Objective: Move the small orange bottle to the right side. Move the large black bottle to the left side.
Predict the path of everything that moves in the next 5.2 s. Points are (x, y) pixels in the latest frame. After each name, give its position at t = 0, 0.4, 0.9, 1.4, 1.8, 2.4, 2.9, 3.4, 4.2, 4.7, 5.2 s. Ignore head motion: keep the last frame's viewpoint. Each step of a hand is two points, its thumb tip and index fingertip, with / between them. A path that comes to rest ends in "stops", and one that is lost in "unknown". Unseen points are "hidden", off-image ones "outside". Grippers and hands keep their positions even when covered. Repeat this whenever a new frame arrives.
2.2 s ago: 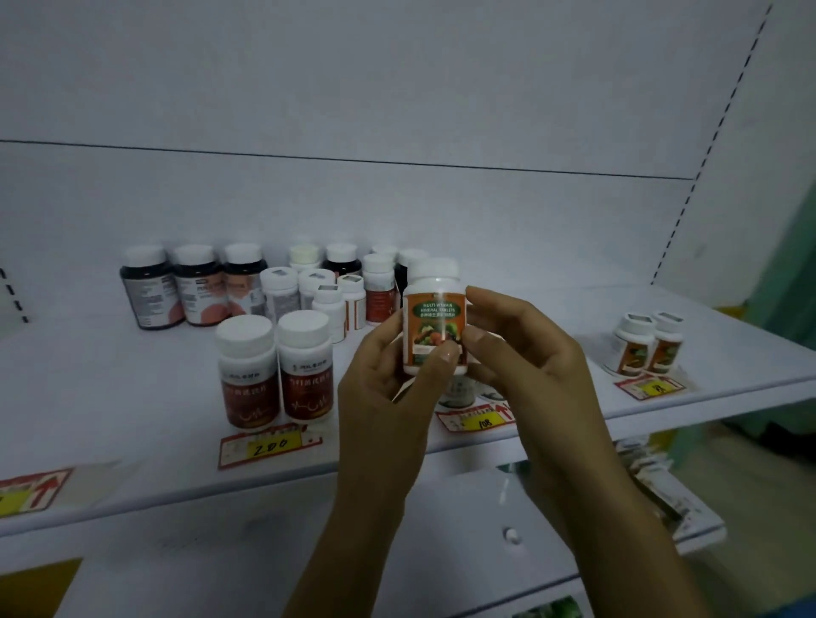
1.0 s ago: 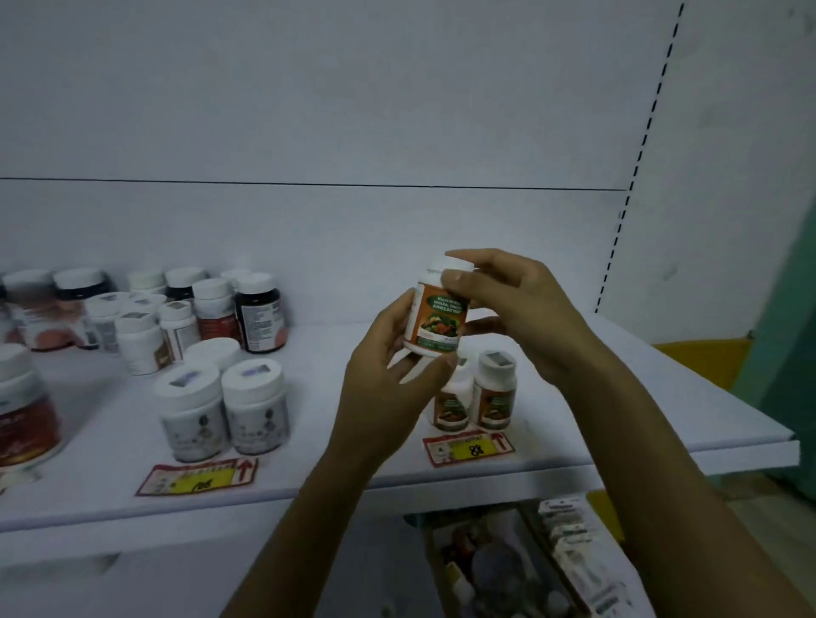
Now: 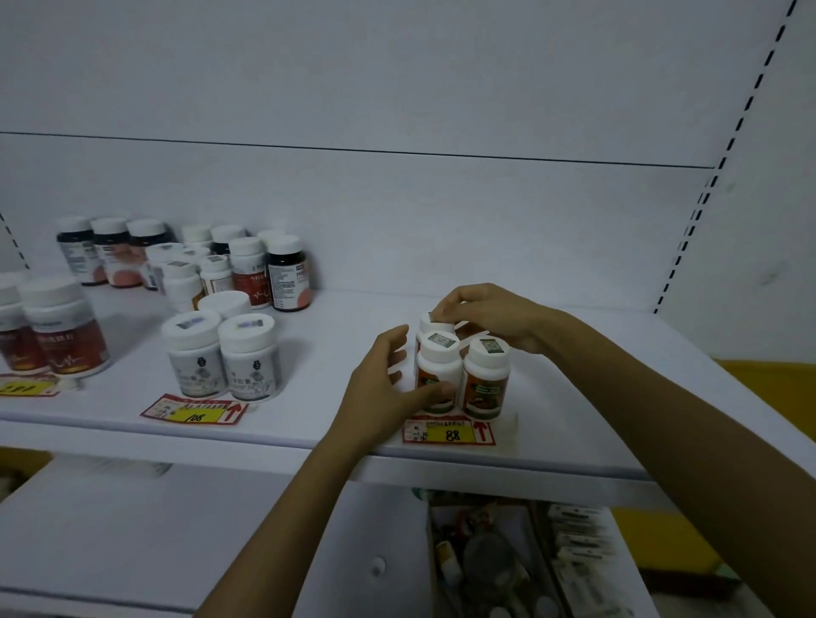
large black bottle with pink label: (288, 273) (288, 273) (288, 273) (290, 276) (268, 246) (54, 188) outside outside outside outside outside
left hand: (448, 382)/(409, 323) (411, 311)/(386, 267) (249, 265)/(243, 220) (203, 261)/(223, 228) (195, 239)/(205, 207) (32, 203)/(81, 193) outside outside outside outside outside
right hand: (435, 315)/(436, 321) (396, 269)/(401, 269) (252, 234)/(265, 209) (258, 254)/(294, 244) (246, 218)/(279, 214) (51, 116)/(48, 98) outside outside outside outside outside

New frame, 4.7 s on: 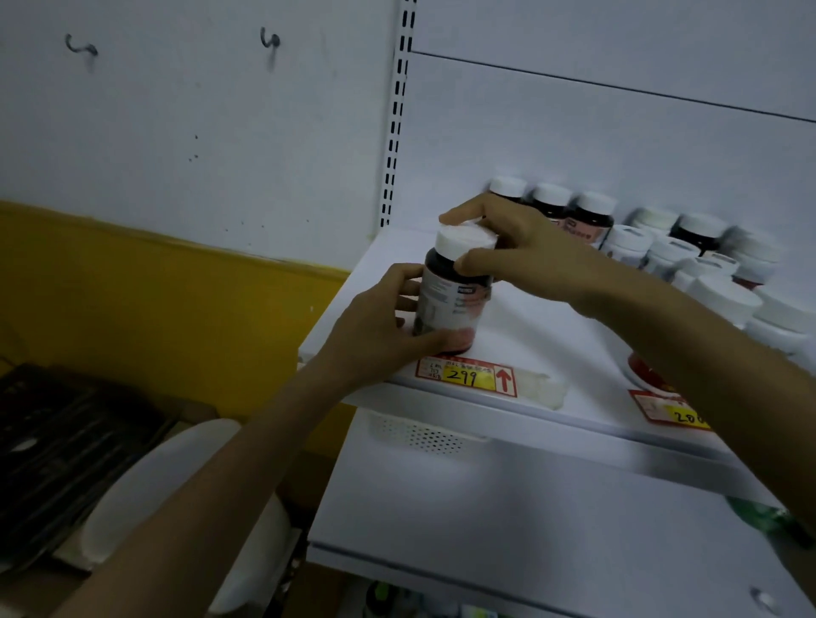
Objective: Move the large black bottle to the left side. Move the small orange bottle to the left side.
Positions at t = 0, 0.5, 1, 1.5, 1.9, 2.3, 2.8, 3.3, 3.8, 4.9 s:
large black bottle with pink label: (454, 291) (453, 290) (470, 295) (466, 292) (493, 279) stops
small white bottle with orange label: hidden hidden hidden hidden hidden (764, 272) (723, 294) (721, 294) outside outside
left hand: (461, 328)/(433, 268) (457, 330)/(435, 278) (475, 339)/(433, 294) (470, 337)/(443, 283) (545, 204)/(510, 123) (726, 218)/(724, 144) (738, 241)/(716, 203) (748, 236)/(725, 204) (798, 208)/(741, 160) (787, 190)/(739, 182)
right hand: (452, 257)/(443, 219) (444, 239)/(445, 216) (463, 249)/(448, 228) (459, 248)/(442, 225) (524, 190)/(509, 151) (760, 199)/(745, 168) (705, 270)/(700, 253) (692, 274)/(690, 253) (773, 119)/(775, 147) (777, 56)/(725, 144)

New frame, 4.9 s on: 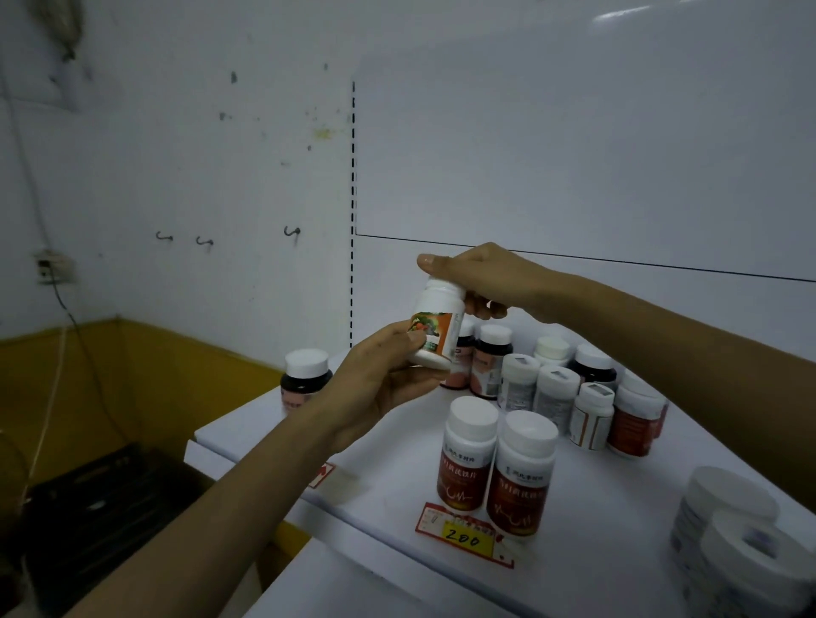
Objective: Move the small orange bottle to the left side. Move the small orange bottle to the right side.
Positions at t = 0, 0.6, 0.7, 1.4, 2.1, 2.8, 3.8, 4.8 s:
large black bottle with pink label: (306, 384) (306, 384) (306, 384) (293, 405) (297, 406) (306, 401) stops
small white bottle with orange label: (436, 324) (366, 367) (354, 383) (326, 419) (324, 420) (333, 420) (359, 355) hidden
left hand: (422, 334)/(435, 326) (329, 335)/(331, 309) (318, 364)/(326, 335) (300, 384)/(325, 351) (298, 383)/(326, 350) (451, 345)/(477, 310) (366, 313)/(389, 311) unknown
right hand: (418, 253)/(442, 300) (370, 338)/(377, 333) (354, 360)/(364, 349) (335, 412)/(344, 386) (337, 420)/(343, 385) (484, 352)/(494, 331) (376, 328)/(382, 319) unknown

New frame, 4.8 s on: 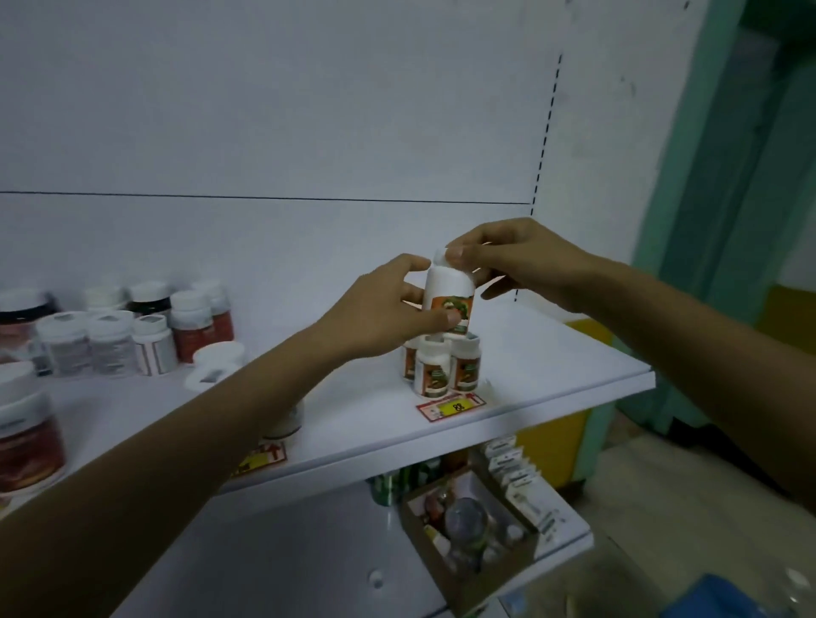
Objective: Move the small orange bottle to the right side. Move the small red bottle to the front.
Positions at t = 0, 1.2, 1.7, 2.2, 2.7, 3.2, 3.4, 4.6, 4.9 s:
small white bottle with orange label: (449, 293) (439, 328) (439, 328) (439, 328) (439, 328) (439, 328) (439, 328) hidden hidden
small white bottle with red label: (192, 326) (192, 326) (192, 326) (195, 333) (214, 252) (251, 271) (239, 277) (275, 249) (244, 265)
left hand: (459, 312)/(433, 261) (429, 305)/(413, 283) (219, 287)/(204, 260) (155, 308)/(164, 287) (230, 270)/(192, 215) (261, 269)/(233, 234) (250, 274)/(221, 239) (319, 259)/(271, 245) (293, 282)/(240, 262)
right hand: (449, 252)/(444, 259) (411, 302)/(408, 299) (229, 285)/(232, 271) (168, 316)/(181, 297) (186, 204)/(231, 227) (207, 212)/(265, 234) (190, 213)/(233, 237) (255, 185)/(228, 214) (217, 200)/(193, 227)

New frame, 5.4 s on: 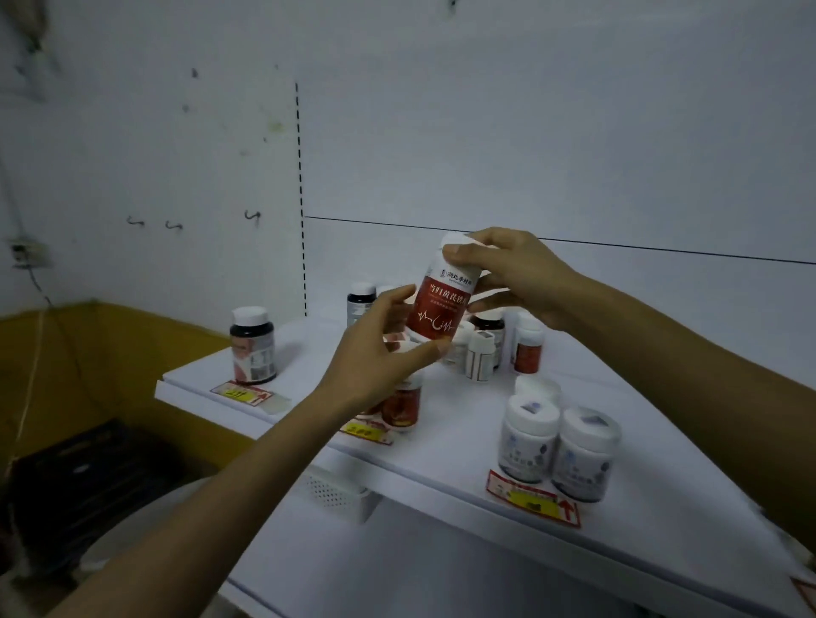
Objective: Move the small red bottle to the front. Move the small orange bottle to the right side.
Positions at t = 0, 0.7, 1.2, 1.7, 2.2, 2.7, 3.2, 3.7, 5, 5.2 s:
small white bottle with red label: (444, 292) (380, 330) (370, 353) (371, 352) (387, 339) stops
small white bottle with orange label: (479, 356) (479, 356) (479, 356) (479, 356) (479, 356) (479, 356) (471, 338) (414, 270) (501, 280) (625, 288)
left hand: (446, 338)/(421, 283) (353, 345)/(370, 329) (353, 347)/(364, 333) (368, 347)/(370, 331) (378, 324)/(383, 317) (453, 325)/(464, 303) (443, 304)/(449, 288) (397, 252)/(411, 252) (504, 295)/(499, 260) (635, 306)/(616, 264)
right hand: (446, 250)/(450, 252) (372, 328)/(391, 326) (378, 325)/(386, 333) (376, 329)/(378, 334) (396, 308)/(404, 313) (476, 330)/(495, 327) (458, 316)/(475, 313) (438, 256)/(419, 237) (527, 265)/(515, 242) (653, 263)/(633, 246)

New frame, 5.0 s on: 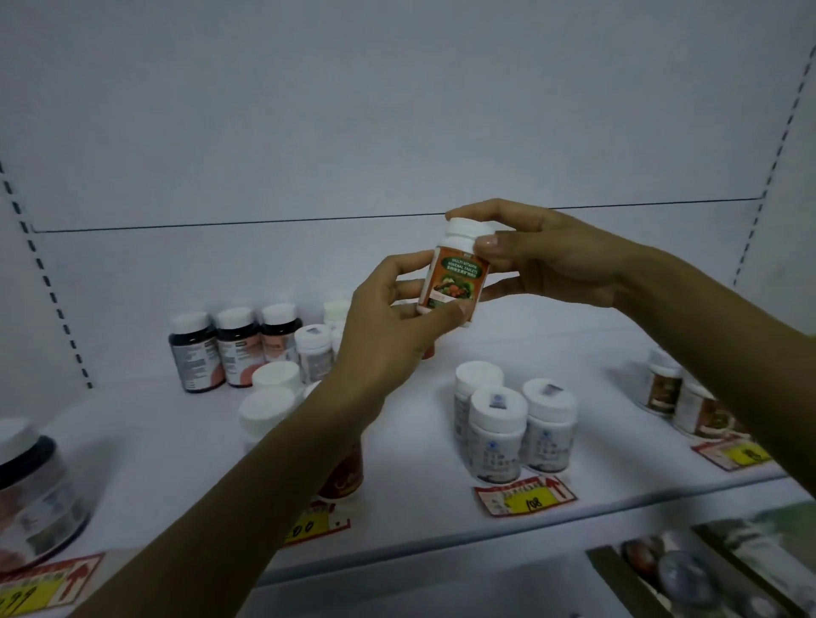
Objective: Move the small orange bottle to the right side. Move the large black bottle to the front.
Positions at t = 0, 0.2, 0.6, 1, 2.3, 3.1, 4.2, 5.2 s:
small white bottle with orange label: (455, 273) (583, 254) (712, 272) (659, 332) (649, 339) hidden hidden hidden
large black bottle with pink label: (282, 335) (282, 335) (282, 335) (282, 335) (282, 335) (282, 335) (278, 344) (188, 289)
left hand: (464, 290)/(438, 249) (591, 271)/(556, 230) (724, 283)/(669, 255) (667, 345)/(639, 342) (654, 359)/(625, 351) (458, 375)/(429, 316) (220, 332)/(227, 323) (190, 318)/(163, 297)
right hand: (481, 248)/(446, 223) (593, 224)/(556, 209) (695, 250)/(680, 235) (648, 334)/(627, 315) (646, 318)/(631, 335) (421, 271)/(414, 273) (257, 321)/(280, 298) (183, 233)/(195, 236)

